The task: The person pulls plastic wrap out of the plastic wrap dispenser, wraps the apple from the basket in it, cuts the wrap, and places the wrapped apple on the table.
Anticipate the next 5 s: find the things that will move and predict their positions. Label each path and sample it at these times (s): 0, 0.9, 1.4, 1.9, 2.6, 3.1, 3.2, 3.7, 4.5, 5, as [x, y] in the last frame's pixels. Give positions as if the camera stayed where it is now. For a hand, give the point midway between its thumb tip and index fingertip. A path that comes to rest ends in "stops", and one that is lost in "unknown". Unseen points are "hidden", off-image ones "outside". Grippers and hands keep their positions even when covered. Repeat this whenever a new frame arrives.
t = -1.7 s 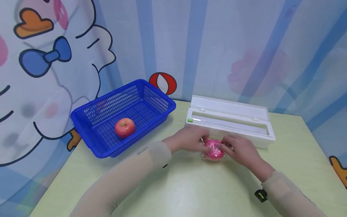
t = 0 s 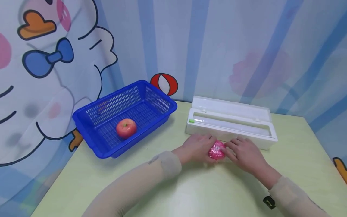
pink apple in plastic wrap: [216, 150] [217, 148] [215, 144] [215, 141] stops
left hand: [213, 149] [212, 147] [212, 143] [212, 140] stops
right hand: [220, 146] [223, 145] [216, 141] [217, 139] [220, 136] [223, 135] [223, 135] [229, 136] [220, 136] [220, 136]

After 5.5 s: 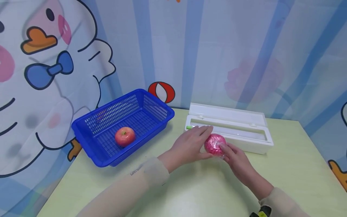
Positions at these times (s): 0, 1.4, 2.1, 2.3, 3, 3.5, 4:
left hand: [210, 140] [206, 137] [208, 140] [208, 141] [205, 137] [201, 132] [199, 130]

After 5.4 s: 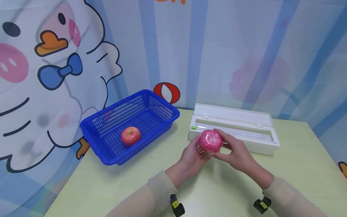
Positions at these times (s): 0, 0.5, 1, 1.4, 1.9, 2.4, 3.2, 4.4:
pink apple in plastic wrap: [210, 142] [211, 144] [208, 146] [202, 148] [179, 149] [172, 147] [173, 147] [177, 144]
left hand: [200, 133] [201, 135] [196, 132] [194, 136] [176, 140] [168, 140] [170, 143] [206, 130]
right hand: [209, 140] [210, 142] [208, 142] [202, 144] [182, 145] [174, 145] [183, 145] [246, 138]

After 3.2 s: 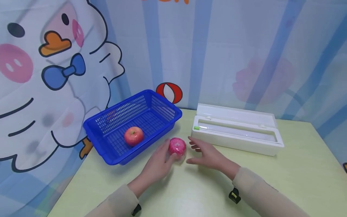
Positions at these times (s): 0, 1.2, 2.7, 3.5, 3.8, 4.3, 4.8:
clear plastic wrap sheet: hidden [235, 133] [236, 134] [236, 133] [237, 130] [238, 127] [241, 124]
left hand: [173, 143] [209, 130] [206, 131] [206, 127] [206, 123] [207, 116] [208, 110]
right hand: [185, 146] [250, 138] [255, 141] [255, 135] [256, 130] [258, 125] [262, 120]

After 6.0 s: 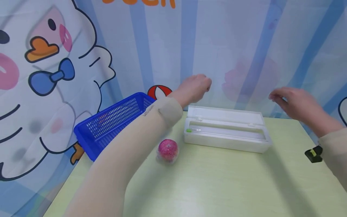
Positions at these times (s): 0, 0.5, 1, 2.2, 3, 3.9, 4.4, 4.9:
clear plastic wrap sheet: [234, 111] [235, 107] [236, 106] [241, 119] [239, 158] [228, 163] stops
left hand: [202, 92] [200, 83] [202, 79] [211, 110] [205, 175] [196, 186] stops
right hand: [263, 100] [269, 91] [274, 86] [286, 109] [272, 172] [254, 200] [254, 204] [254, 192]

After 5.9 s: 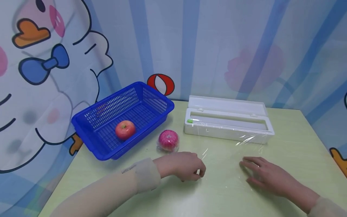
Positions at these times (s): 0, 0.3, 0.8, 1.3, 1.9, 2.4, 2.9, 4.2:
left hand: [197, 172] [193, 174] [204, 158] [204, 159] [202, 148] [181, 130] [147, 120] [127, 129]
right hand: [238, 166] [240, 170] [245, 178] [249, 170] [231, 150] [222, 146] stops

